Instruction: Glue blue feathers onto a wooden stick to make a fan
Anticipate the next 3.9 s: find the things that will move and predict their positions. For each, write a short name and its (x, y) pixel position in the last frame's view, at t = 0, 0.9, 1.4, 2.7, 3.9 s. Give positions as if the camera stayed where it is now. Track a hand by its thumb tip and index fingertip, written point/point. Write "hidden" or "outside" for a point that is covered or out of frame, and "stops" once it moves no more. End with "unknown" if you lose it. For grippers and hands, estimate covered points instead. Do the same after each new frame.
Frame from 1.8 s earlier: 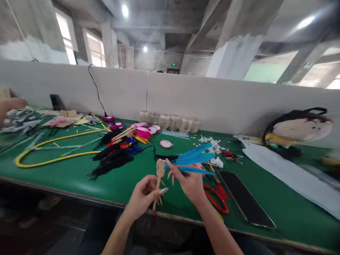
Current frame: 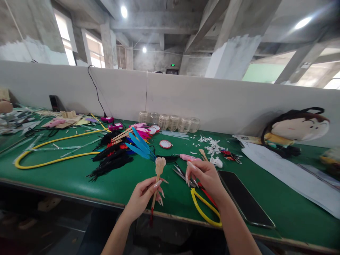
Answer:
wooden fan stick with blue feathers and red tassel: (159, 169) (162, 169) (162, 168) (143, 167) (145, 165)
pink hot glue gun: (190, 159) (195, 161) (194, 160) (196, 154) (181, 161)
left hand: (159, 183)/(164, 182) (161, 186)/(165, 184) (161, 185)/(165, 184) (151, 172)/(152, 176) (152, 173)/(152, 177)
right hand: (187, 164)/(187, 179) (194, 164)/(200, 162) (193, 162)/(203, 159) (198, 155)/(204, 153) (180, 165)/(184, 153)

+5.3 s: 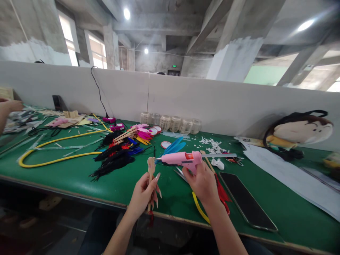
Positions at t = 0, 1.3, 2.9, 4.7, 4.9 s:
wooden fan stick with blue feathers and red tassel: (151, 168) (151, 168) (141, 166) (154, 180) (154, 180)
pink hot glue gun: (184, 159) (190, 162) (198, 159) (202, 162) (202, 162)
left hand: (158, 177)/(156, 183) (159, 177)/(156, 184) (144, 168)/(150, 180) (114, 152)/(109, 147) (107, 145)/(105, 146)
right hand: (184, 165)/(190, 151) (187, 164)/(194, 156) (196, 160)/(197, 165) (201, 166)/(204, 163) (201, 166)/(204, 164)

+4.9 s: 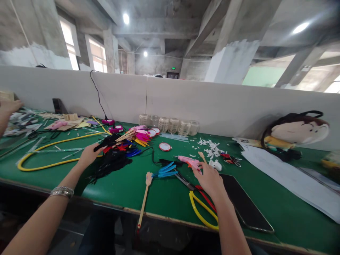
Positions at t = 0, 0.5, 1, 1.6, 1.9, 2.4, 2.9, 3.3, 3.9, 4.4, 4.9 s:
single blue feather: hidden hidden (88, 144) (138, 164) (157, 175) (157, 176) (178, 184) (170, 187) hidden hidden (173, 192)
right hand: (194, 167)/(198, 165) (195, 167)/(198, 165) (197, 166)/(200, 162) (168, 170)/(165, 166) (160, 173)/(160, 162) (167, 165)/(168, 168) (168, 165)/(168, 169) (159, 168)/(158, 169) (149, 183)/(151, 189) (158, 215)/(166, 221) (161, 201)/(163, 200)

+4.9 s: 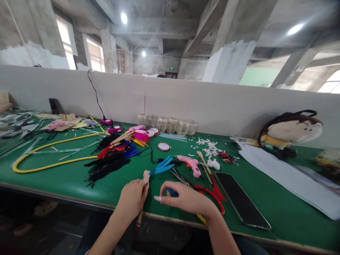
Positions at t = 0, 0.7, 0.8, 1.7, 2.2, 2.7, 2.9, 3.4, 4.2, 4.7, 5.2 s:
wooden fan stick with blue feathers and red tassel: (146, 178) (147, 178) (147, 178) (147, 178) (147, 178) (147, 178) (147, 178) (147, 178) (149, 179) (154, 166) (150, 165)
single blue feather: (172, 192) (177, 183) (177, 182) (170, 184) (171, 180) (174, 178) (172, 179) (162, 179) (144, 144) (138, 143) (134, 142)
left hand: (146, 185)/(145, 188) (161, 231)/(160, 238) unknown
right hand: (160, 201)/(163, 200) (172, 168)/(172, 178) (171, 165)/(172, 175) (163, 169)/(163, 171) (166, 169)/(166, 166) (180, 159)/(175, 164) (179, 159)/(173, 164) (164, 166)/(159, 169) (152, 195)/(152, 195) (162, 180)/(162, 182) (161, 177)/(159, 177)

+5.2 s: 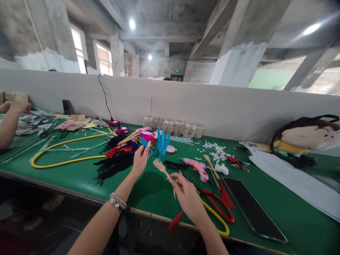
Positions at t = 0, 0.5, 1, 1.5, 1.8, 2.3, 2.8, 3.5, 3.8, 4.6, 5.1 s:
single blue feather: (144, 143) (146, 144) (146, 144) (147, 144) (146, 144) (148, 144) (151, 146) (151, 147) (151, 147) (149, 147) (146, 148)
left hand: (150, 145)/(149, 152) (151, 147)/(149, 155) (151, 147)/(148, 156) (152, 148)/(149, 155) (152, 149)/(149, 156) (152, 148)/(154, 153) (158, 155)/(162, 162) (160, 155)/(165, 163) (161, 155)/(167, 163) (158, 152)/(162, 152) (154, 149)/(159, 146)

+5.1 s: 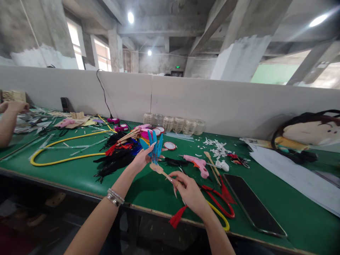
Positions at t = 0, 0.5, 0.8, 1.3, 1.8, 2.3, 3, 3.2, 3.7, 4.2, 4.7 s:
left hand: (154, 146)/(159, 143) (157, 147)/(164, 144) (162, 155)/(171, 157) (163, 159)/(172, 161) (163, 160)/(171, 160) (163, 156)/(172, 156) (163, 160)/(169, 162) (163, 157)/(171, 161) (164, 155)/(171, 158) (163, 155)/(167, 160) (162, 156)/(165, 163)

